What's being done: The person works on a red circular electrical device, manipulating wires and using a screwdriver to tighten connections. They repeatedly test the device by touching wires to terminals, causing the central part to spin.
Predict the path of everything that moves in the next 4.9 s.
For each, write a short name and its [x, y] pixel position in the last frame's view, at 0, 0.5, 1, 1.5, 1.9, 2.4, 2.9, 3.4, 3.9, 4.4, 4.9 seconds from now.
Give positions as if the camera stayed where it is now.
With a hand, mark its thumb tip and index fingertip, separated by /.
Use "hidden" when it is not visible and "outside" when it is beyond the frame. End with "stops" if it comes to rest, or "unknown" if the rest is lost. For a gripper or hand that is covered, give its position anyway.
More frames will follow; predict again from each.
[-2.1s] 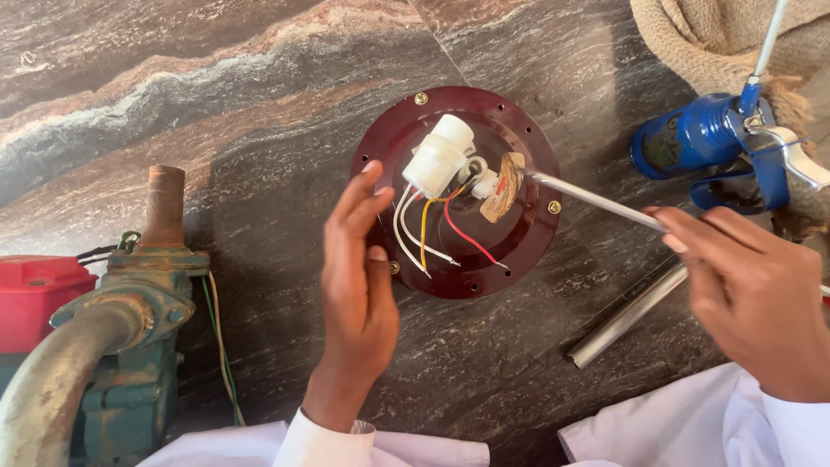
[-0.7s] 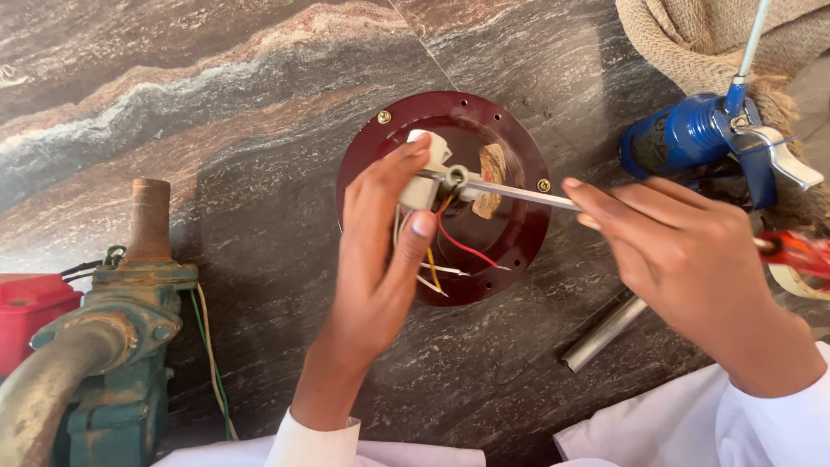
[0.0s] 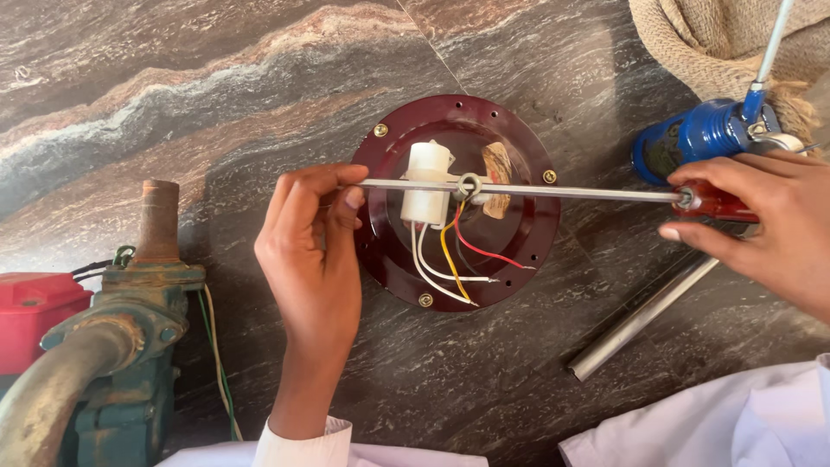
long screwdriver with red handle: [616, 195] [527, 208] [500, 224] [488, 223] [499, 218] [496, 226] stops
thin brown two-core cable: hidden hidden hidden hidden outside outside [818, 49] [652, 211] [556, 331] [640, 387] [662, 407]
left hand: [350, 190]/[358, 179] [283, 209]/[248, 183] [503, 338]/[506, 306] [558, 348]/[553, 305] [567, 364]/[575, 337] [589, 421]/[587, 418] [686, 409]/[666, 345] [492, 378]/[577, 317] [267, 282]/[301, 223] [375, 316]/[408, 344] [395, 335]/[410, 336]
right hand: [667, 231]/[677, 181] [622, 276]/[649, 271] [581, 300]/[589, 316] [578, 350]/[557, 327] [656, 331]/[654, 287] [606, 397]/[603, 349] [619, 422]/[614, 382] [627, 426]/[623, 393] [650, 281]/[630, 278] [700, 205]/[728, 211] [442, 325]/[452, 299]

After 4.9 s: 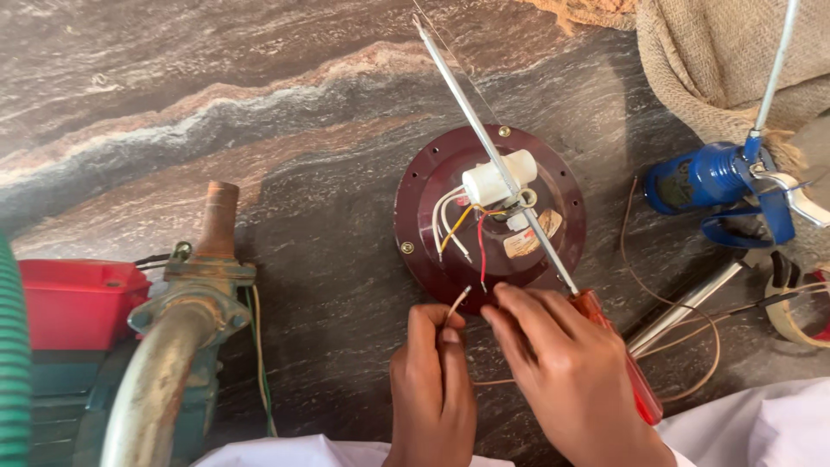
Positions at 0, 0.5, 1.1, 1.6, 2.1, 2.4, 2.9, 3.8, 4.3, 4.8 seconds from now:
thin brown two-core cable: [694, 387] [686, 383] [524, 370] [518, 367] [615, 345] [514, 361] [510, 364] [504, 362] [507, 367] [515, 370]
left hand: [446, 326]/[458, 329] [466, 303]/[477, 316] [475, 302]/[485, 316] [488, 279]/[507, 296] [491, 288]/[510, 290] [484, 286]/[498, 281] [484, 295]/[495, 288] [480, 299]/[493, 290] [480, 296]/[492, 288] [488, 290]/[494, 276]
right hand: [493, 316]/[505, 292] [499, 304]/[507, 288] [505, 307]/[501, 277] [511, 296]/[518, 286] [520, 301]/[504, 308] [506, 304]/[515, 289] [501, 313]/[506, 296] [497, 320]/[502, 302] [499, 318]/[499, 301] [501, 306]/[501, 294]

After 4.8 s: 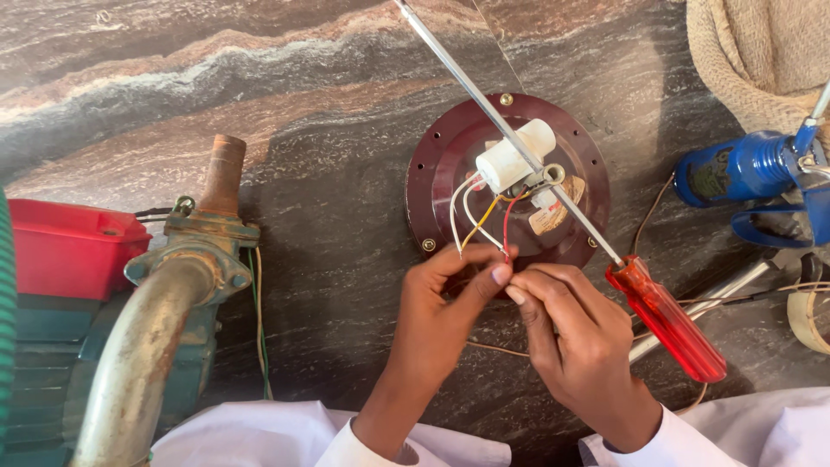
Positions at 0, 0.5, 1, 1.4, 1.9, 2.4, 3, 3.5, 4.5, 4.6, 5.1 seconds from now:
thin brown two-core cable: [521, 355] [528, 354] [552, 355] [529, 340] [549, 345] [554, 348] [542, 339] [517, 342] [556, 341] stops
left hand: [504, 270]/[512, 256] [504, 263]/[509, 257] [517, 274]/[518, 261] [500, 254]/[507, 252] [510, 261]/[520, 261] [507, 255]/[522, 257] [516, 253]/[522, 252] [506, 253]/[505, 250] [523, 279]/[549, 232] [528, 266]/[546, 227] [527, 248]/[531, 227]
right hand: [517, 288]/[519, 276] [528, 314]/[548, 249] [532, 304]/[549, 241] [508, 311]/[520, 268] [528, 287]/[515, 258] [541, 286]/[529, 257] [547, 270]/[542, 253] [523, 272]/[523, 257] [574, 258]/[571, 240] [565, 254]/[569, 240] [558, 248]/[564, 240]

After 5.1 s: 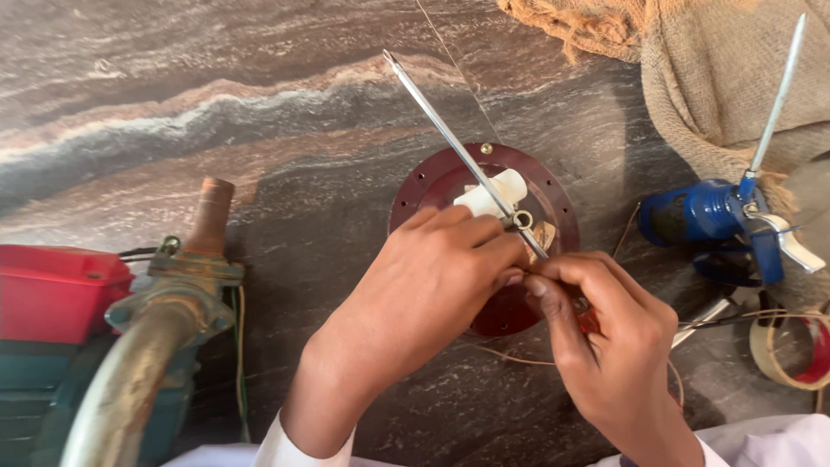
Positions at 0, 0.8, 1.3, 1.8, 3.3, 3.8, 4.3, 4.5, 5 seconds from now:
thin brown two-core cable: [538, 363] [546, 358] [545, 356] [543, 350] [565, 348] stops
left hand: [507, 279]/[510, 260] [489, 255]/[488, 255] [483, 263]/[490, 241] [496, 251]/[496, 236] [465, 221]/[452, 195] [462, 210]/[422, 197] [459, 268]/[474, 239] [470, 281]/[481, 246] [468, 257]/[469, 238]
right hand: [536, 279]/[542, 271] [534, 274]/[523, 253] [540, 262]/[525, 246] [543, 262]/[529, 254] [581, 204]/[563, 168] [535, 214]/[537, 148] [531, 284]/[522, 246] [535, 299]/[532, 265] [640, 300]/[619, 271]

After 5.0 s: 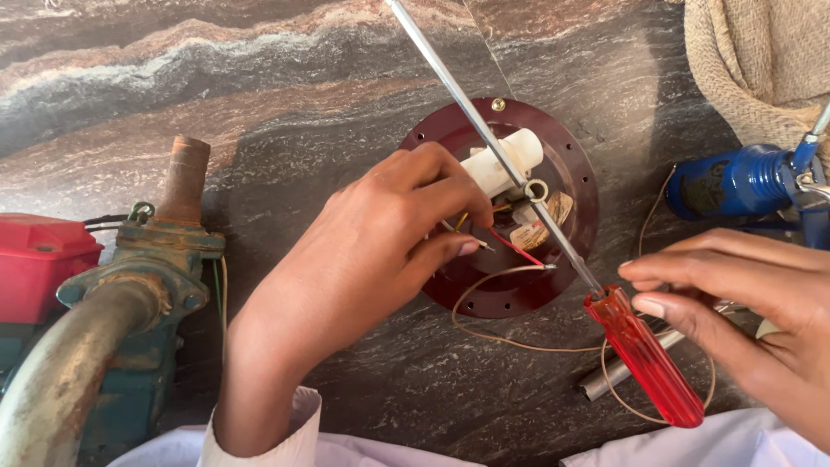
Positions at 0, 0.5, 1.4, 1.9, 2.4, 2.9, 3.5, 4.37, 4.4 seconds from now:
thin brown two-core cable: [577, 350] [577, 350] [573, 347] [572, 357] [602, 364] [596, 358] stops
left hand: [468, 249]/[470, 227] [459, 259]/[475, 242] [471, 265]/[476, 241] [467, 229]/[468, 206] [455, 236]/[465, 221] [452, 240]/[468, 225] [460, 248]/[471, 234] [462, 259]/[472, 242] [464, 262]/[473, 243]
right hand: [656, 298]/[635, 265] [603, 244]/[646, 216] [650, 379]/[646, 389] [489, 402]/[492, 392] [463, 324]/[455, 347] [456, 333]/[449, 348] [451, 334]/[443, 361] [460, 322]/[447, 329] [462, 321]/[449, 324]

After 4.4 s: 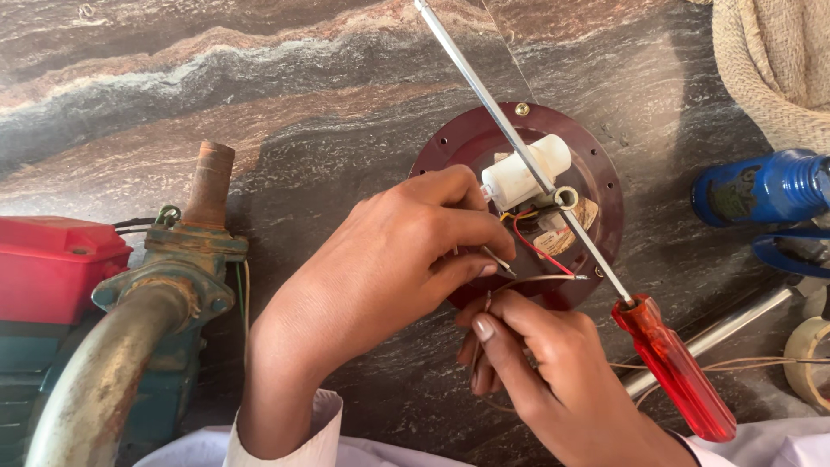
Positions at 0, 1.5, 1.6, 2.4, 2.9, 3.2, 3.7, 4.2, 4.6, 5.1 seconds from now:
thin brown two-core cable: [625, 366] [557, 389] [554, 389] outside [555, 371] [558, 368] [578, 402] [577, 411] [576, 417] [599, 386]
left hand: [491, 270]/[500, 251] [498, 335]/[490, 312] [506, 324]/[508, 308] [518, 351]/[528, 337] [474, 281]/[468, 253] [487, 267]/[469, 249] [494, 293]/[511, 252] [500, 280]/[498, 240] [517, 281]/[517, 246] [529, 304]/[532, 278]
right hand: [484, 328]/[470, 330] [534, 324]/[528, 303] [533, 324]/[529, 302] [530, 295]/[530, 268] [543, 274]/[536, 260] [553, 273]/[541, 256] [556, 270]/[551, 253] [553, 268]/[551, 248] [540, 266]/[541, 252] [552, 274]/[562, 263]

